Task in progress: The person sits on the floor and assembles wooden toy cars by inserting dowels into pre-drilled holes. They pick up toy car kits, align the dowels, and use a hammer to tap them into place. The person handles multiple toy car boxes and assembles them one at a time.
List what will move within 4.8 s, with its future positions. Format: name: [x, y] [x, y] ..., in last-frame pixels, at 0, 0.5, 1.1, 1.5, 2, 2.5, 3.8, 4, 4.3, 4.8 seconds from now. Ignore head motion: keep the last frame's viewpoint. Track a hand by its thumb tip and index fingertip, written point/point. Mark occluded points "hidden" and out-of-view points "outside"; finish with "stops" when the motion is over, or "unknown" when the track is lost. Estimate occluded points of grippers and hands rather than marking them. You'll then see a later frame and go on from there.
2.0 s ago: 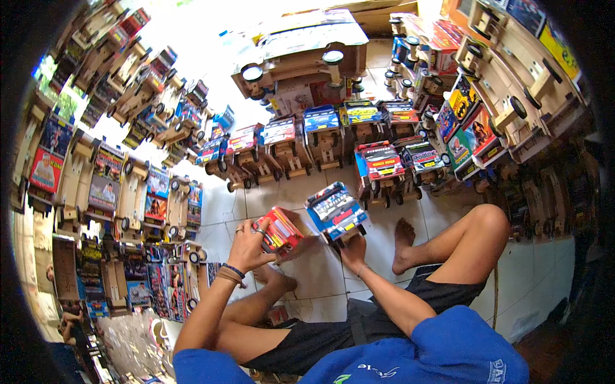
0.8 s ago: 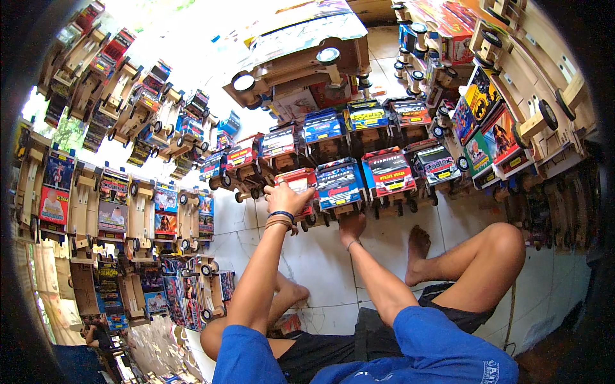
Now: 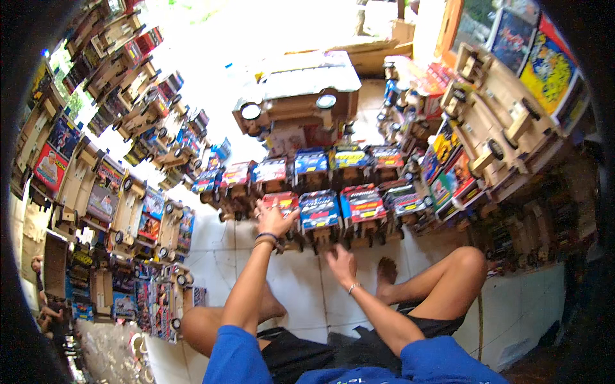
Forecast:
red toy truck with flame lettering: [419, 77] [419, 77] [419, 77] [412, 72] [420, 86] [421, 86] [210, 315] [265, 375] [315, 351] [196, 282]
red Spider-Man toy truck: hidden [444, 70] [444, 70] [444, 70] [441, 73] [440, 70] outside outside [349, 381] [263, 281]
left hand: [299, 213]/[275, 197] [330, 171]/[324, 159] [405, 82]/[398, 82] [405, 70]/[400, 75] [411, 81]/[411, 91] [411, 84]/[410, 89] [258, 243]/[271, 225] [295, 296]/[308, 282] [305, 334]/[317, 322] [182, 294]/[168, 278]
right hand: [326, 253]/[333, 248] [376, 204]/[378, 199] [394, 50]/[391, 55] [426, 46]/[431, 47] [452, 66]/[461, 70] [445, 67]/[454, 74] [178, 200]/[238, 144] [289, 344]/[310, 281] [384, 319]/[385, 291] [291, 273]/[294, 246]

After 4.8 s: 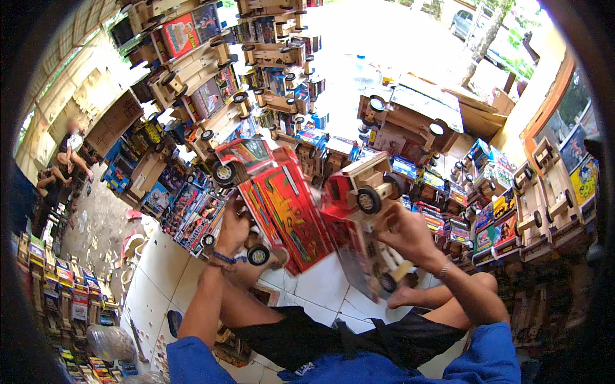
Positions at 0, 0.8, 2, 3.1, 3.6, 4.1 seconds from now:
red toy truck with flame lettering: [277, 206] [282, 167] [297, 168] stops
red Spider-Man toy truck: [363, 226] [320, 180] [324, 193] [328, 179] stops
left hand: [248, 212]/[243, 193] [284, 197]/[272, 191] [296, 198]/[287, 194] [299, 199]/[289, 192] [305, 215]/[296, 213] [422, 209]/[418, 206]
right hand: [377, 234]/[389, 215] [310, 212]/[321, 208] [326, 219]/[317, 216] [329, 209]/[322, 206] [355, 251]/[343, 253] [485, 213]/[473, 208]

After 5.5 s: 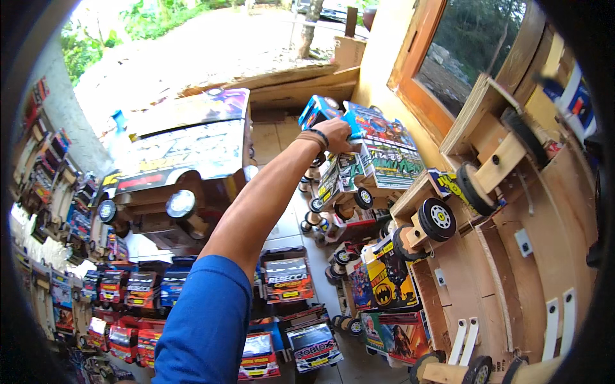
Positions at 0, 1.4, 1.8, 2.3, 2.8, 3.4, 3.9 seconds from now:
light blue toy truck: [325, 117] outside outside outside outside outside outside
white and green toy truck: [370, 163] outside outside outside [329, 376] [326, 357] [319, 364]
left hand: [356, 150]/[341, 140] outside outside outside outside outside/[228, 383] outside/[243, 377]
right hand: outside outside outside outside outside [321, 377]/[331, 371] outside/[325, 379]

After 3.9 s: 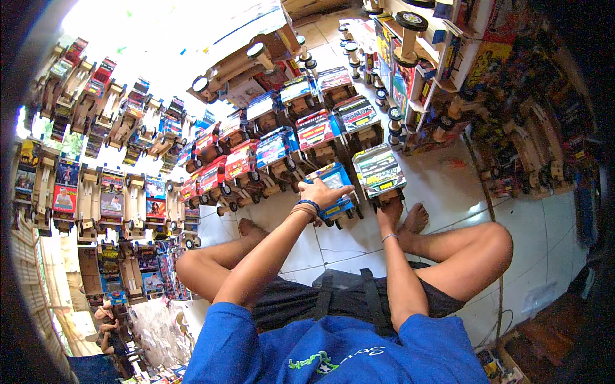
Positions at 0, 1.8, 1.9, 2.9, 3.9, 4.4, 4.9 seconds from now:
white and red Bintang Jalanan toy truck: hidden hidden hidden hidden [386, 54] [390, 46] outside
white, green and black toy truck: hidden hidden hidden hidden [410, 27] [394, 9] outside
left hand: [353, 189]/[312, 183] [353, 178]/[320, 169] [352, 177]/[319, 169] [321, 156]/[322, 149] [304, 149]/[312, 143] [308, 155]/[314, 149] [308, 187]/[313, 179]
right hand: [380, 199]/[387, 194] [377, 203]/[389, 193] [377, 202]/[390, 193] [331, 79]/[326, 84] [382, 27]/[388, 28] [388, 21]/[394, 20] outside

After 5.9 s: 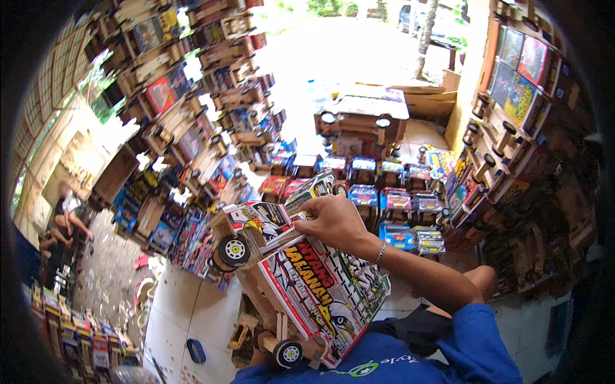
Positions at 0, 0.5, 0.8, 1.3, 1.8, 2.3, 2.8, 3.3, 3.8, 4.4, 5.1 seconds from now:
white and red Bintang Jalanan toy truck: [288, 283] [282, 310] [284, 316] [302, 308] [299, 307] [282, 312] [233, 180] [284, 249] [319, 249] [323, 253] [322, 248]
white, green and black toy truck: [351, 259] [326, 266] [330, 258] [360, 263] [361, 263] [364, 270] [355, 194] [352, 242] [359, 241] [361, 254] [362, 245]
left hand: [266, 256]/[277, 249] [260, 293]/[271, 286] [257, 294]/[270, 289] [262, 285]/[272, 278] [286, 316]/[282, 301] [268, 323]/[265, 310] [228, 214]/[214, 197] [295, 263]/[279, 258] [330, 263]/[320, 261] [334, 265]/[322, 261] [335, 262]/[323, 256]
right hand: [298, 223]/[304, 210] [301, 257]/[295, 242] [340, 249]/[341, 235] [389, 239]/[375, 254] [376, 262]/[369, 264] [382, 277]/[377, 270] [379, 209]/[378, 194] [344, 269]/[355, 261] [348, 272]/[359, 268] [346, 284]/[355, 278] [348, 279]/[352, 272]

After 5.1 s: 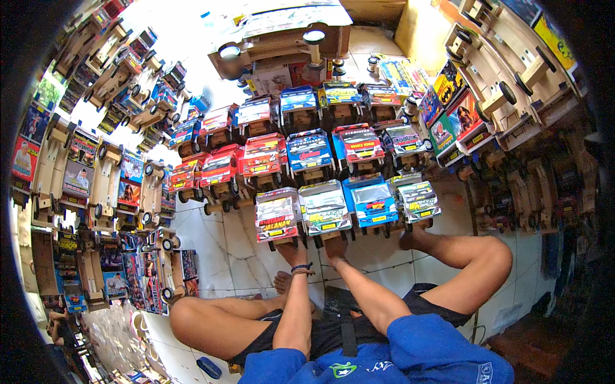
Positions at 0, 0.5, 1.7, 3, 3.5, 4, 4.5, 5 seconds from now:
blue and yellow Sonic toy truck: [394, 75] [394, 75] [394, 75] [399, 82] outside hidden outside [244, 371]
yellow and orange toy truck: [415, 76] [415, 76] [415, 76] [420, 60] outside hidden hidden [215, 354]
left hand: [297, 233]/[281, 229] [295, 231]/[282, 228] [338, 206]/[343, 211] [336, 141]/[339, 141] [339, 155]/[345, 148] [152, 184]/[141, 147] outside [233, 369]/[222, 361]
right hand: [319, 242]/[322, 232] [336, 252]/[345, 247] [402, 67]/[405, 70] [404, 59]/[412, 59] outside unknown

